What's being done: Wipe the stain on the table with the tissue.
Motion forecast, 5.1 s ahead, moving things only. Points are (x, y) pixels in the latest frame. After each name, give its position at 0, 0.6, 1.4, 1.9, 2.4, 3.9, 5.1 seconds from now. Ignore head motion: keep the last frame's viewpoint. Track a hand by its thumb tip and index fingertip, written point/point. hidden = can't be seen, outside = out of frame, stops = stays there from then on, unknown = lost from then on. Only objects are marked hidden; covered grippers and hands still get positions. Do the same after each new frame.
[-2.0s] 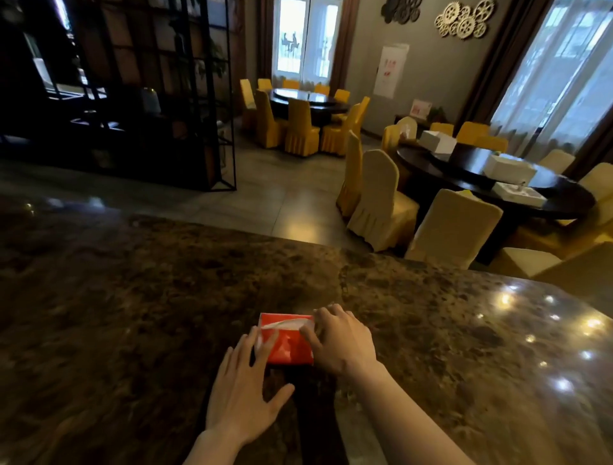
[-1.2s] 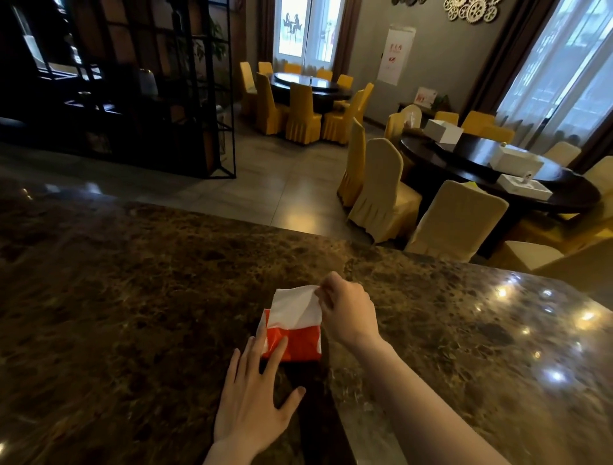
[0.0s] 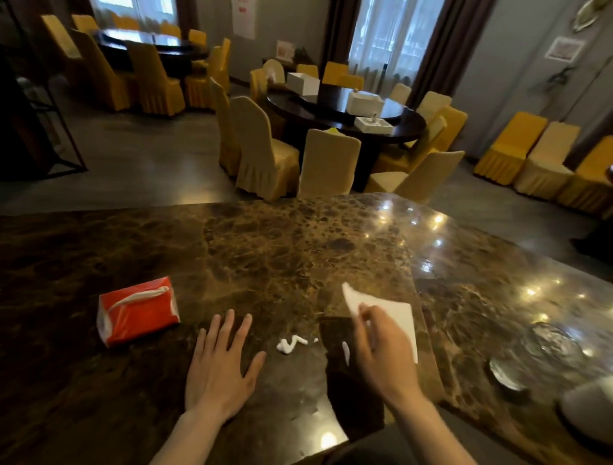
white tissue: (388, 318) (346, 349) (335, 337) (298, 338) (307, 345) (327, 321) (326, 334)
left hand: (262, 348)/(247, 312) (262, 350)/(245, 313) (262, 351)/(246, 313) (252, 352)/(234, 315) stops
right hand: (356, 319)/(356, 323) (325, 366)/(327, 332) (348, 342)/(339, 329) (283, 354)/(273, 336) (298, 364)/(287, 336) (349, 324)/(346, 312) (335, 337)/(329, 339)

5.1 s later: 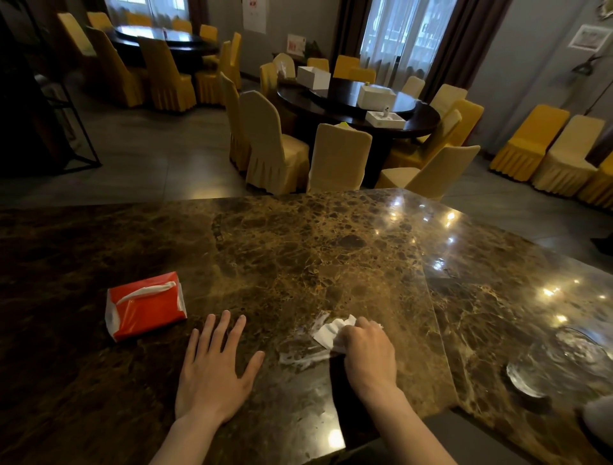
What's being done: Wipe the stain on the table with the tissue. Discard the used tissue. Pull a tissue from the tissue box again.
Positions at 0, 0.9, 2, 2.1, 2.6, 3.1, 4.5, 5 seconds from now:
white tissue: (334, 334) (340, 338) (311, 333) (317, 322) (261, 373) outside hidden hidden
white tissue: hidden hidden hidden hidden hidden hidden (115, 296) (133, 294)
left hand: (260, 350)/(241, 312) (258, 350)/(240, 313) (258, 349)/(239, 311) (259, 351)/(239, 311) (212, 378)/(193, 337) (201, 380)/(186, 344) (170, 373)/(151, 335) (148, 358)/(90, 327)
right hand: (344, 337)/(337, 339) (343, 347)/(338, 346) (328, 341)/(312, 331) (328, 329)/(322, 307) (275, 367)/(261, 366) outside (160, 304)/(166, 301) (140, 289)/(145, 269)

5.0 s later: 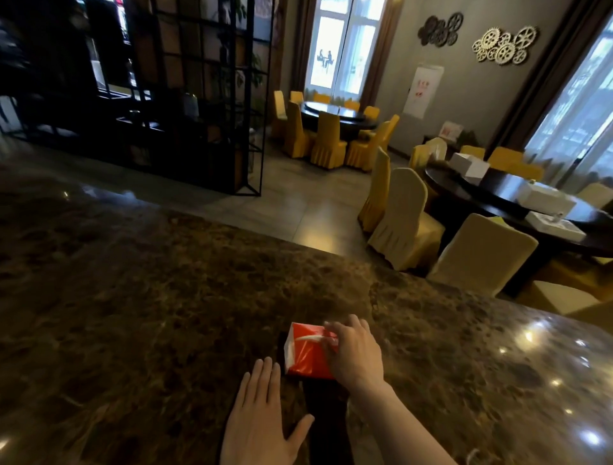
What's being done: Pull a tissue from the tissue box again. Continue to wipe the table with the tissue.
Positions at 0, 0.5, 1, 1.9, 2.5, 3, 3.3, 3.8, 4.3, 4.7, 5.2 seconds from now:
red tissue pack: (308, 353) (308, 353) (332, 348) (333, 325) stops
white tissue: (314, 338) (320, 330) (345, 313) (403, 329) outside outside outside outside outside outside outside
left hand: (317, 410)/(276, 353) (322, 416)/(282, 351) (317, 434)/(274, 408) (320, 413)/(280, 356) (387, 437)/(363, 382) (387, 438)/(366, 383) (389, 439)/(367, 384) (389, 438)/(368, 382) (390, 434)/(369, 381) (388, 436)/(367, 382) (385, 435)/(367, 383)
right hand: (320, 337)/(325, 319) (330, 313)/(327, 308) (347, 288)/(347, 270) (435, 307)/(439, 294) outside outside outside/(442, 454) outside outside outside outside

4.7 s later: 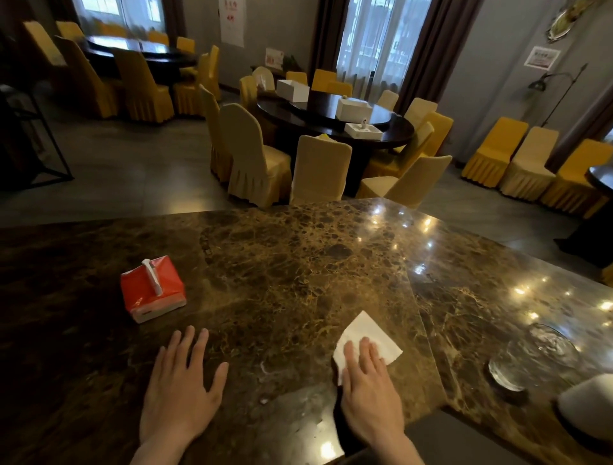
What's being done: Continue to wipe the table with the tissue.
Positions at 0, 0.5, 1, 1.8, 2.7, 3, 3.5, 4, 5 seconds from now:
white tissue: (365, 344) (267, 368) (277, 361) (359, 324) (284, 353) (353, 332) (284, 362) (324, 321) (330, 334)
right hand: (344, 365)/(349, 334) (248, 423)/(248, 383) (268, 412)/(263, 384) (346, 347)/(347, 318) (256, 399)/(259, 361) (345, 356)/(344, 324) (270, 401)/(270, 398) (321, 334)/(314, 342) (333, 334)/(333, 342)

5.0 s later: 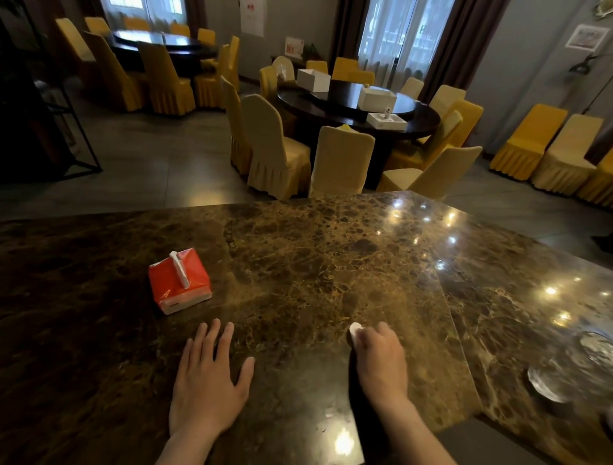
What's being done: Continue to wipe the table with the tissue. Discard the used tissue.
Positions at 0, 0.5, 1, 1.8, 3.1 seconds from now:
white tissue: (356, 333) (383, 338) (367, 338) (295, 399) hidden
left hand: (249, 354)/(226, 318) (249, 353)/(226, 318) (249, 352)/(226, 318) (248, 362)/(226, 325) (147, 417)/(117, 373)
right hand: (360, 333)/(359, 341) (388, 350)/(384, 351) (375, 354)/(370, 353) (302, 404)/(290, 364) outside

